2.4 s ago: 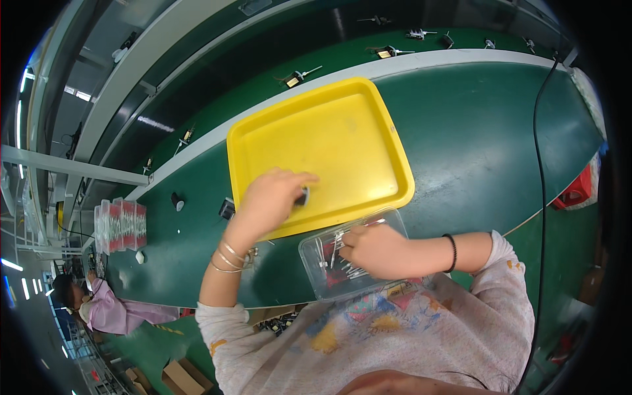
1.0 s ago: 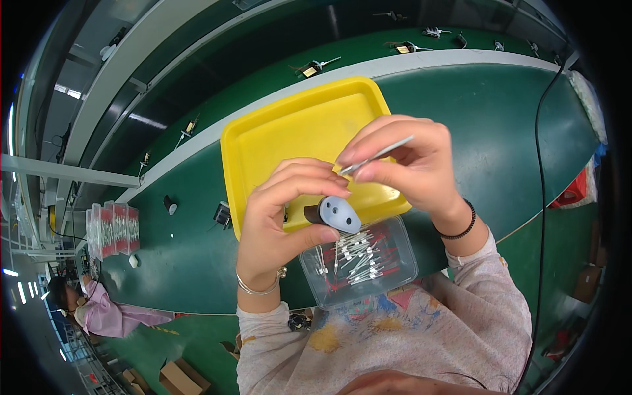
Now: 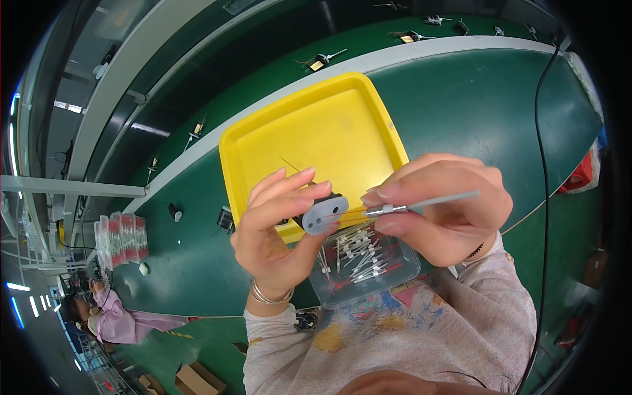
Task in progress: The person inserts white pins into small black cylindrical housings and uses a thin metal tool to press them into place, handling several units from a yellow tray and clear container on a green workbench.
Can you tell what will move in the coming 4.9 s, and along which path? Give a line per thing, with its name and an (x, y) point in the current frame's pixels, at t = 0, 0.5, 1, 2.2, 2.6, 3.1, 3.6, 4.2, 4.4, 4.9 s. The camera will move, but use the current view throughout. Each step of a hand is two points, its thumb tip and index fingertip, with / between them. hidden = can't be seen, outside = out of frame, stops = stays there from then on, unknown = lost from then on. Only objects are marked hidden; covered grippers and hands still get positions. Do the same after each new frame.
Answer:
black housing with gray cap: (321, 213) (325, 215) (321, 216) hidden (332, 229) (337, 229) (301, 244) (287, 193) (280, 121) (282, 73)
white pin with red wires: (415, 204) (420, 242) (414, 282) (410, 277) (392, 230) (355, 227) (332, 183) (311, 146) (297, 103) (265, 73)
right hand: (378, 221)/(386, 194) (371, 235)/(370, 216) (382, 266)/(369, 242) (385, 263)/(366, 239) (359, 231)/(354, 224) (374, 224)/(362, 216) (359, 226)/(340, 226) (314, 145)/(302, 124) (337, 147)/(334, 112) (367, 262)/(358, 258)

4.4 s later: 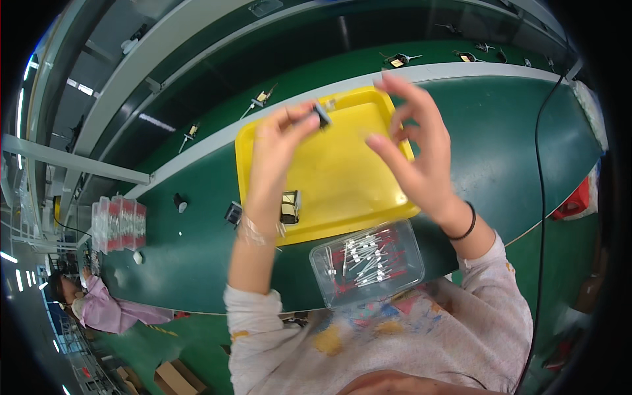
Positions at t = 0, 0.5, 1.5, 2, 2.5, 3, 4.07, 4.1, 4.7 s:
black housing with gray cap: (317, 117) (325, 72) stops
black housing with gray cap: hidden hidden (320, 159) (375, 198) (356, 175) (376, 184) (382, 183) (383, 183) hidden
white pin with red wires: (333, 103) (306, 69) stops
white pin with red wires: hidden hidden (393, 138) (387, 146) (460, 155) (439, 192) (433, 246) (433, 246) (430, 259)
left hand: (315, 115)/(313, 108) (313, 184)/(303, 169) (331, 177)/(331, 142) (374, 229)/(369, 190) (368, 208)/(340, 167) (376, 223)/(335, 183) (377, 216)/(333, 185) (377, 216)/(332, 185) unknown
right hand: (371, 146)/(373, 114) (373, 268)/(364, 263) (402, 134)/(385, 123) (389, 149)/(388, 126) (427, 168)/(441, 143) (405, 207)/(415, 181) (390, 235)/(401, 218) (390, 235)/(400, 217) (409, 251)/(406, 220)

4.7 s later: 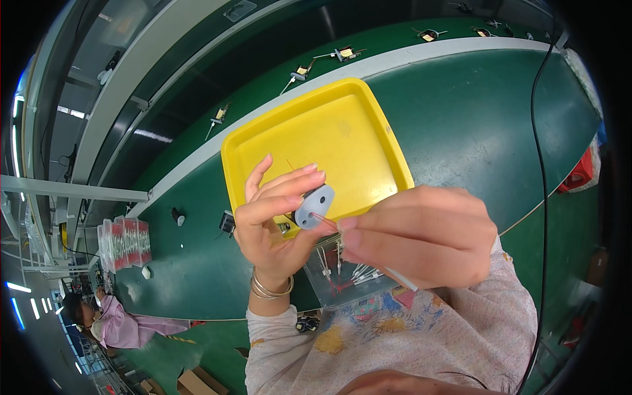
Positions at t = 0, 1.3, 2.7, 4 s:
black housing with gray cap: hidden (302, 238) (270, 83) (270, 83)
black housing with gray cap: hidden hidden (290, 210) (316, 227)
white pin with red wires: (389, 271) hidden (278, 67) (278, 67)
right hand: (379, 257)/(363, 231) (362, 227)/(345, 223) (370, 269)/(360, 265) (350, 179)/(340, 158)

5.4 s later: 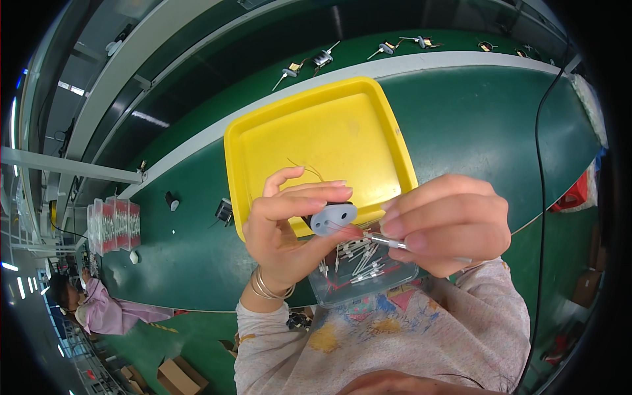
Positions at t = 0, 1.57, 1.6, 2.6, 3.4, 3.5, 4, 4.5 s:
black housing with gray cap: (330, 217) (345, 221) (345, 221) (354, 216) (333, 191) (334, 182) (317, 63) (317, 63)
black housing with gray cap: hidden hidden hidden hidden hidden hidden (257, 218) (261, 204)
white pin with red wires: (410, 247) (363, 240) (363, 238) hidden (355, 147) (359, 144) (298, 55) (298, 55)
left hand: (360, 231)/(312, 204) (358, 221)/(311, 207) (357, 221)/(310, 207) (355, 230)/(336, 210) (330, 191)/(313, 181) (325, 181)/(310, 171) (281, 110)/(274, 99) (262, 216)/(262, 190)
right hand: (399, 244)/(396, 245) (400, 248)/(395, 244) (400, 246)/(394, 241) (390, 221)/(381, 212) (352, 166)/(347, 160) (352, 167)/(348, 153) (377, 270)/(368, 266) (370, 265)/(362, 260)

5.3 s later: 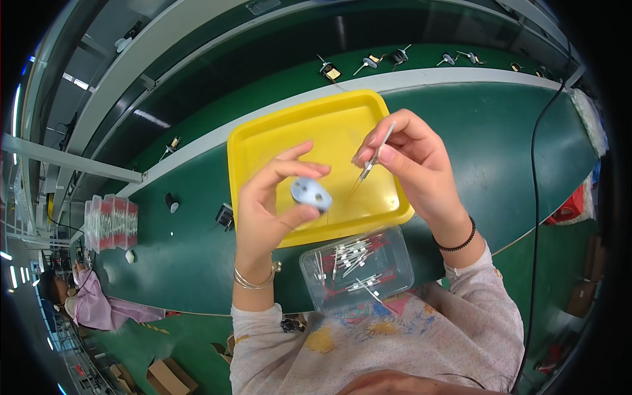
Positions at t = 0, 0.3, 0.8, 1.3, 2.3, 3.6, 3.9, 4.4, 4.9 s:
black housing with gray cap: (311, 195) (343, 221) (329, 201) (338, 215) (342, 212) (351, 212) (355, 216) (356, 230) (330, 203)
white pin with red wires: (377, 151) (369, 166) (454, 174) (420, 212) (433, 210) (423, 242) (426, 226) (399, 202) (377, 184)
left hand: (329, 218)/(315, 179) (356, 252)/(355, 210) (346, 225)/(328, 188) (354, 221)/(324, 202) (348, 218)/(324, 202) (341, 213)/(320, 202) (356, 223)/(332, 199) (344, 234)/(324, 218) (321, 201)/(314, 190)
right hand: (381, 156)/(377, 146) (372, 174)/(371, 157) (416, 185)/(430, 164) (387, 226)/(398, 204) (392, 227)/(396, 207) (371, 240)/(367, 224) (368, 223)/(371, 214) (381, 219)/(372, 215) (367, 181)/(357, 172)

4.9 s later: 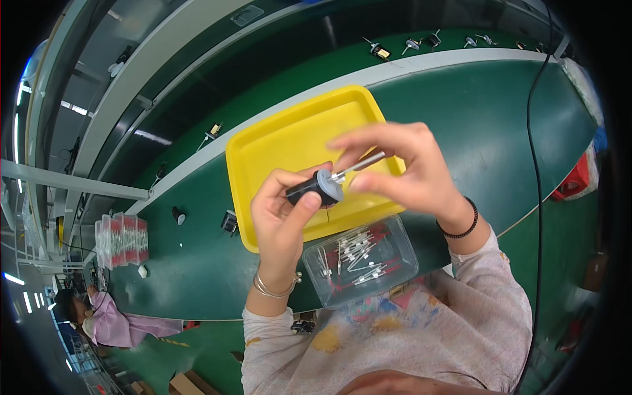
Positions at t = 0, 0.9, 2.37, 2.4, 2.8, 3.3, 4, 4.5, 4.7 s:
black housing with gray cap: (316, 190) (284, 89) stops
black housing with gray cap: (229, 222) (229, 222) (306, 228) (304, 229) (322, 224) (326, 231) (329, 194) (334, 209) (335, 212)
white pin with red wires: (357, 166) (292, 76) stops
white pin with red wires: hidden hidden (354, 172) (355, 169) (352, 186) (367, 191) (437, 165) (423, 199) (420, 197)
left hand: (315, 193)/(308, 183) (227, 197)/(221, 186) (325, 246)/(317, 214) (323, 247)/(315, 216) (340, 237)/(335, 211) (343, 251)/(341, 220) (348, 212)/(326, 178) (352, 216)/(317, 195) (353, 217)/(318, 198)
right hand: (355, 168)/(344, 160) (375, 256)/(364, 252) (379, 169)/(368, 163) (379, 167)/(368, 161) (383, 181)/(369, 172) (372, 190)/(354, 164) (406, 178)/(414, 154) (393, 209)/(399, 188) (392, 209)/(395, 188)

